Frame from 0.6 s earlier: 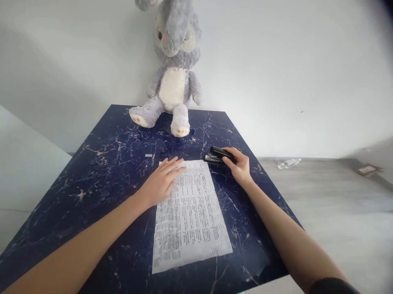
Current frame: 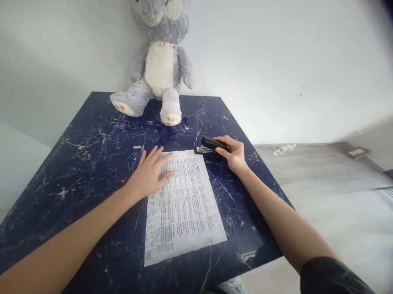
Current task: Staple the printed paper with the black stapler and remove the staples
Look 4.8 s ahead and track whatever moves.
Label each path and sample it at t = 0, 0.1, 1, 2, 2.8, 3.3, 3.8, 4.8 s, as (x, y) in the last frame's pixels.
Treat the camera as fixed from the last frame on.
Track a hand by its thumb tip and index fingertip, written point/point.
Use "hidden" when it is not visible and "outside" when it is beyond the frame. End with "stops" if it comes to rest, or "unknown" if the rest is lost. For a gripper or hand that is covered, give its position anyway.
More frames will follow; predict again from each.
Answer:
black stapler: (211, 147) (214, 144) (212, 150) (207, 154) (200, 156) (198, 157) (201, 156) (179, 173)
left hand: (174, 173)/(176, 156) (172, 172)/(176, 158) (169, 173)/(182, 164) (167, 170)/(179, 163) (167, 170)/(179, 163) (167, 170)/(179, 163) (166, 171)/(179, 164) (148, 156)/(158, 155)
right hand: (216, 147)/(214, 139) (218, 145)/(217, 137) (211, 153)/(208, 144) (206, 154)/(198, 147) (202, 154)/(195, 149) (199, 157)/(193, 150) (203, 160)/(194, 149) (184, 179)/(184, 172)

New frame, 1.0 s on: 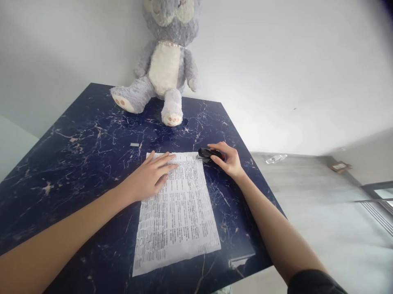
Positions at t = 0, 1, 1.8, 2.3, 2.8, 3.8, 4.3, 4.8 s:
black stapler: (212, 155) (206, 158) (199, 160) (197, 160) (200, 160) (177, 175) (178, 184) (176, 183)
left hand: (166, 175)/(180, 166) (164, 171)/(177, 165) (164, 171)/(177, 165) (164, 172)/(178, 165) (163, 172)/(177, 166) (147, 155)/(157, 155) (147, 154)/(157, 159) (140, 151)/(158, 159)
right hand: (211, 157)/(207, 148) (206, 158)/(198, 150) (202, 158)/(195, 152) (198, 161)/(192, 153) (201, 164)/(194, 152) (182, 182)/(182, 175) (196, 189)/(184, 183) (185, 195)/(177, 175)

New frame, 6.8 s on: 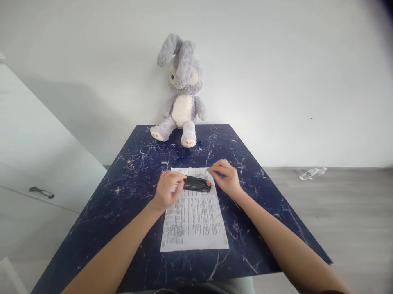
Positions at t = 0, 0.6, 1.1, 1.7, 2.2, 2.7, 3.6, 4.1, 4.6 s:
small strip of staples: (164, 163) (167, 163) (169, 164) (177, 170) (178, 170) (183, 171) hidden hidden hidden
small strip of staples: (208, 169) (226, 165) hidden hidden (225, 162) stops
left hand: (183, 182)/(185, 179) (165, 170)/(170, 167) (169, 166)/(173, 163) (179, 170)/(182, 167) (178, 170)/(182, 170) (181, 174)/(186, 170) (186, 179)/(189, 177) stops
right hand: (213, 171)/(208, 172) (229, 162)/(228, 161) (227, 161)/(225, 163) (217, 166)/(214, 166) (199, 186)/(195, 177) (203, 183)/(201, 175) stops

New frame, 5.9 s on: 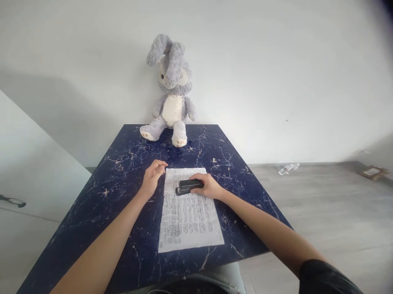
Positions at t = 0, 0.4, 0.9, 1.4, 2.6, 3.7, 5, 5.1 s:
black stapler: (189, 187) (225, 184) (218, 185) (145, 194) (190, 189) (189, 190) (191, 184) (191, 185)
printed paper: (189, 207) (223, 203) (216, 204) (146, 218) (190, 211) (185, 211) stops
left hand: (164, 166)/(167, 167) (160, 166)/(166, 168) (154, 163)/(160, 166) (101, 165)/(107, 167) (171, 177)/(175, 177) (170, 173)/(176, 173) (169, 193)/(177, 183) (174, 196)/(179, 184)
right hand: (191, 192)/(190, 183) (232, 182)/(227, 175) (202, 173)/(198, 162) (134, 181)/(130, 171) (178, 177)/(173, 166) (200, 188)/(189, 183) (195, 190)/(188, 183) (195, 192)/(187, 184)

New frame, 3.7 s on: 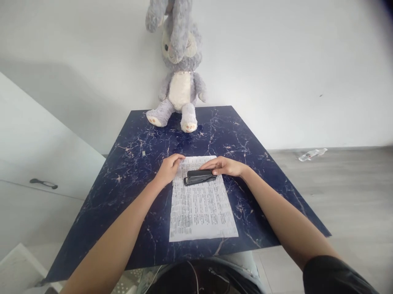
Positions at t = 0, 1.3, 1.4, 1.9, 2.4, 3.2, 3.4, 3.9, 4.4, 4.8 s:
black stapler: (200, 176) (202, 171) (202, 172) (198, 177) (201, 170) (198, 167) (195, 157) (192, 156) (197, 168) (187, 166)
left hand: (179, 159)/(186, 159) (179, 180)/(187, 169) (184, 182)/(190, 170) (191, 185)/(192, 173) (177, 153)/(185, 157) (174, 151)/(181, 154) (177, 154)/(181, 154) (180, 158)/(181, 156) (179, 159)/(181, 153) (183, 171)/(181, 162)
right hand: (212, 175)/(200, 169) (207, 177)/(199, 169) (206, 179)/(198, 170) (202, 182)/(194, 173) (212, 169)/(199, 158) (201, 171)/(192, 163) (206, 162)/(193, 158) (206, 161)/(193, 156) (196, 171)/(193, 160) (187, 171)/(181, 166)

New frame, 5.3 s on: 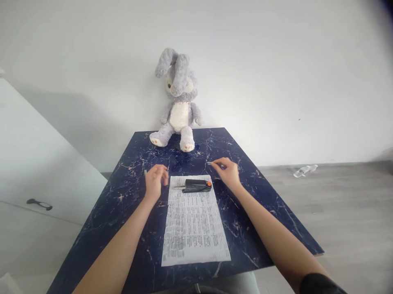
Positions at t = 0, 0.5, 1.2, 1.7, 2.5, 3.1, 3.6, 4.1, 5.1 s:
small strip of staples: (209, 163) (224, 162) (226, 161) (222, 165) hidden hidden hidden hidden hidden
small strip of staples: (146, 172) (155, 173) (172, 175) (177, 181) (177, 180) hidden hidden hidden hidden
left hand: (162, 167)/(165, 171) (147, 171)/(146, 169) (172, 177)/(173, 172) (178, 185)/(179, 180) (177, 181)/(180, 177) (177, 182)/(180, 178) (182, 193)/(185, 188) (180, 182)/(179, 181) (182, 188)/(183, 185)
right hand: (213, 163)/(213, 165) (227, 160)/(227, 162) (229, 158)/(229, 159) (226, 158)/(225, 159) (219, 162)/(217, 164) (215, 166)/(212, 169) (208, 172)/(205, 175) (209, 171)/(206, 175) (197, 189)/(195, 185)

